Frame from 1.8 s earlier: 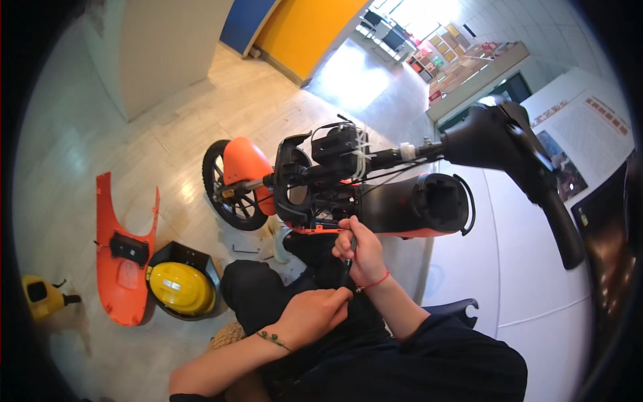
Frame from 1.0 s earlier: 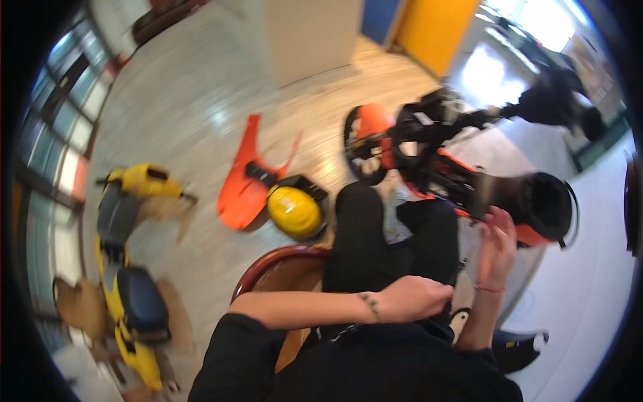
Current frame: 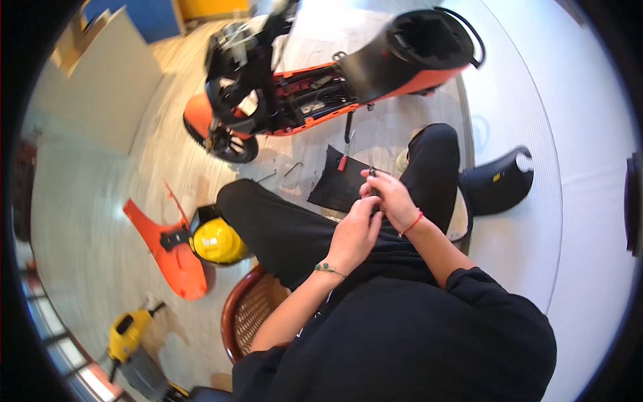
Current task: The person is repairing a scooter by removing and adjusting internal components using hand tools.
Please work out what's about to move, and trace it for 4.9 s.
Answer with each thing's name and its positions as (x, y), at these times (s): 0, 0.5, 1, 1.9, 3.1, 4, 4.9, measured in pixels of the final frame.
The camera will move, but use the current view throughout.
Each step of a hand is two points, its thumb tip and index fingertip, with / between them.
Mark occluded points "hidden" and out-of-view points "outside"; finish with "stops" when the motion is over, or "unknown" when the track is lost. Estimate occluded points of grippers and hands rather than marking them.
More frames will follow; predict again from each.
slim black-handled screwdriver: (373, 186) (369, 184) (392, 180) (426, 208) (440, 196) stops
left hand: (379, 215)/(376, 201) (355, 212)/(355, 198) (344, 206)/(344, 199) (333, 218)/(332, 217) (560, 338)/(556, 346) (468, 230)/(463, 227) (437, 225)/(428, 215)
right hand: (371, 177)/(363, 176) (348, 196)/(343, 198) (372, 187)/(374, 180) (420, 212)/(422, 216) (319, 335)/(317, 335) (331, 305)/(326, 304) (388, 314)/(388, 324)

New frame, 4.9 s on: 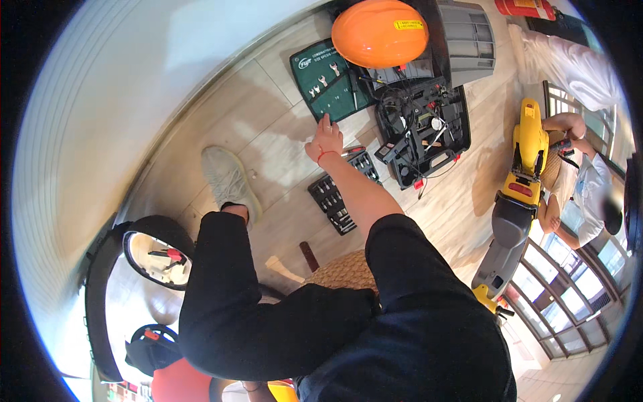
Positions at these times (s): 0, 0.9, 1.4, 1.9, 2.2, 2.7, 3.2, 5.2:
green wrench pouch: (330, 80) (296, 114) stops
large silver combination wrench: hidden (319, 97) (323, 95) (317, 83) (315, 68) (247, 182) (271, 286) hidden
left hand: (228, 339)/(226, 330) (217, 325)/(217, 317) (214, 322)/(215, 315) (211, 325)/(213, 318) (204, 327)/(206, 318) (194, 267)/(172, 229) (291, 296)/(296, 293) unknown
right hand: (312, 142)/(322, 121) (276, 154)/(282, 151) (318, 97)/(326, 93) (312, 82)/(324, 74) (312, 52)/(319, 45) (265, 129)/(256, 131) (244, 258)/(236, 263) (300, 94)/(300, 93)

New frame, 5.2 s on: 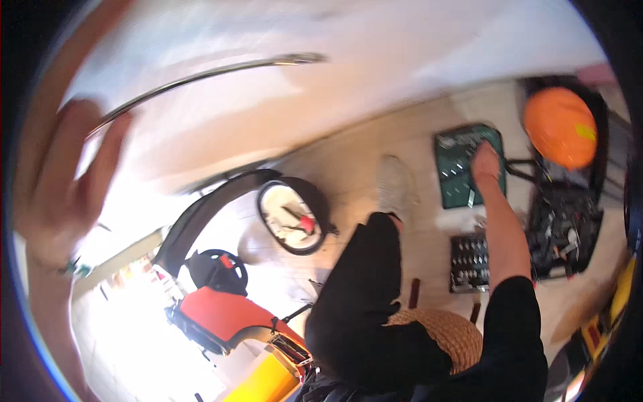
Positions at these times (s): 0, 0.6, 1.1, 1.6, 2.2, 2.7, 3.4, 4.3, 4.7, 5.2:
large silver combination wrench: (196, 76) (226, 63) hidden (275, 375) (313, 393) outside outside outside outside (327, 395)
medium silver combination wrench: hidden (506, 115) (476, 180) (423, 199) (281, 378) (300, 390) hidden outside outside outside
left hand: (107, 107)/(84, 108) (159, 62)/(153, 49) (254, 119)/(261, 86) (286, 383)/(293, 378) (324, 396)/(324, 393) outside outside outside outside (329, 396)/(337, 396)
right hand: (481, 149)/(480, 148) (500, 116)/(505, 112) (464, 202)/(468, 190) (401, 245)/(394, 200) outside/(276, 397) outside outside outside outside outside

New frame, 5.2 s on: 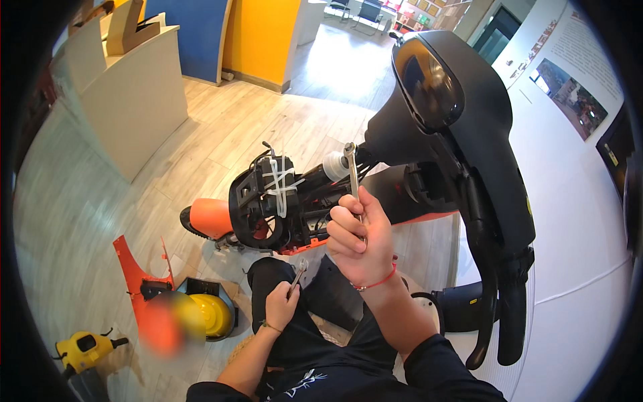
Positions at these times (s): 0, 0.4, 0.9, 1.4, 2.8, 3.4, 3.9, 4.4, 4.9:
large silver combination wrench: (296, 279) (294, 282) (294, 283) (291, 261) hidden (343, 264) (364, 195) (350, 188) (357, 185)
medium silver combination wrench: (354, 179) (349, 175) (351, 182) (356, 230) hidden (360, 243) (254, 290) (244, 328) (240, 326)
left hand: (298, 287)/(289, 295) (296, 290)/(288, 296) (296, 290)/(288, 296) (290, 277)/(310, 292) (353, 263)/(355, 246) (354, 262)/(353, 243) (258, 290)/(266, 288) (249, 330)/(254, 334) (249, 329)/(252, 334)
right hand: (360, 188)/(362, 210) (356, 181)/(354, 203) (358, 190)/(358, 218) (368, 256)/(352, 277) (354, 295)/(357, 278) (359, 278)/(350, 271) (366, 223)/(362, 212) (347, 226)/(348, 204) (352, 225)/(351, 200)

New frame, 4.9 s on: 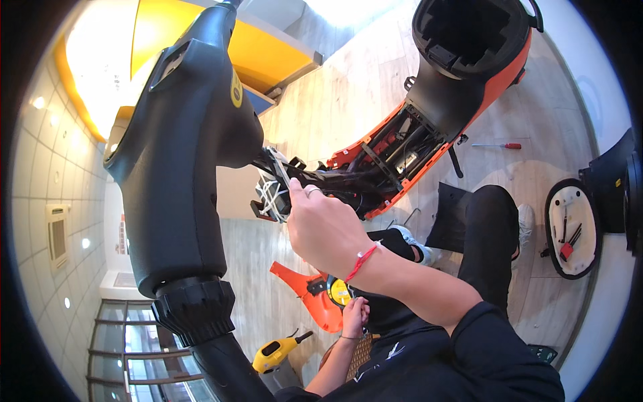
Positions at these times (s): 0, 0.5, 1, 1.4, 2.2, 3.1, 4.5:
large silver combination wrench: (284, 176) (275, 174) (278, 173) (289, 174) (483, 284) (530, 387) (535, 364)
medium silver combination wrench: (352, 297) (355, 296) (358, 286) (361, 285) (457, 271) (525, 400) (525, 365)
left hand: (360, 298)/(365, 301) (362, 293)/(366, 298) (366, 290)/(369, 294) (369, 289)/(373, 292) (459, 258)/(473, 260) (477, 273)/(479, 272) (477, 279)/(474, 258)
right hand: (295, 216)/(299, 186) (282, 219)/(287, 187) (282, 206)/(289, 182) (287, 198)/(285, 181) (457, 302)/(459, 303) (520, 394)/(514, 392) (534, 363)/(532, 364)

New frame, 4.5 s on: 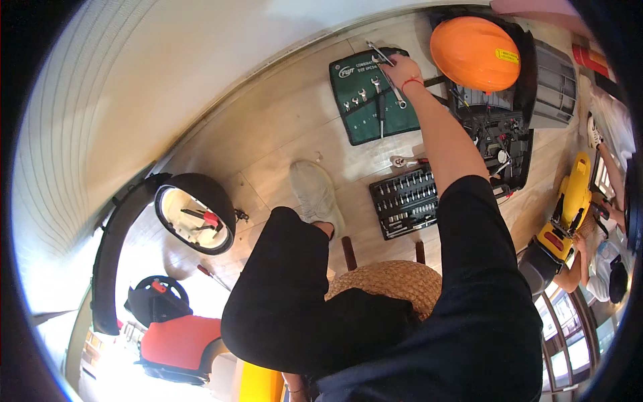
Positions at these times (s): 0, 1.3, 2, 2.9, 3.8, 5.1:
green wrench pouch: (374, 96) (382, 108) (381, 122) (393, 93) (371, 100) (371, 100)
large silver combination wrench: (383, 56) (399, 60) (407, 94) (422, 74) (445, 52) outside
medium silver combination wrench: (392, 85) (402, 95) hidden hidden (390, 82) hidden
smaller silver combination wrench: (377, 86) (377, 86) (377, 86) (412, 102) (406, 84) outside
left hand: (291, 352)/(284, 345) (293, 353)/(284, 347) (289, 347)/(283, 341) (291, 351)/(289, 344) (292, 348)/(291, 343) (307, 400)/(302, 396)
right hand: (382, 65)/(387, 60) (396, 70)/(401, 61) (406, 103)/(414, 103) (412, 81)/(413, 80) (428, 58)/(426, 59) outside

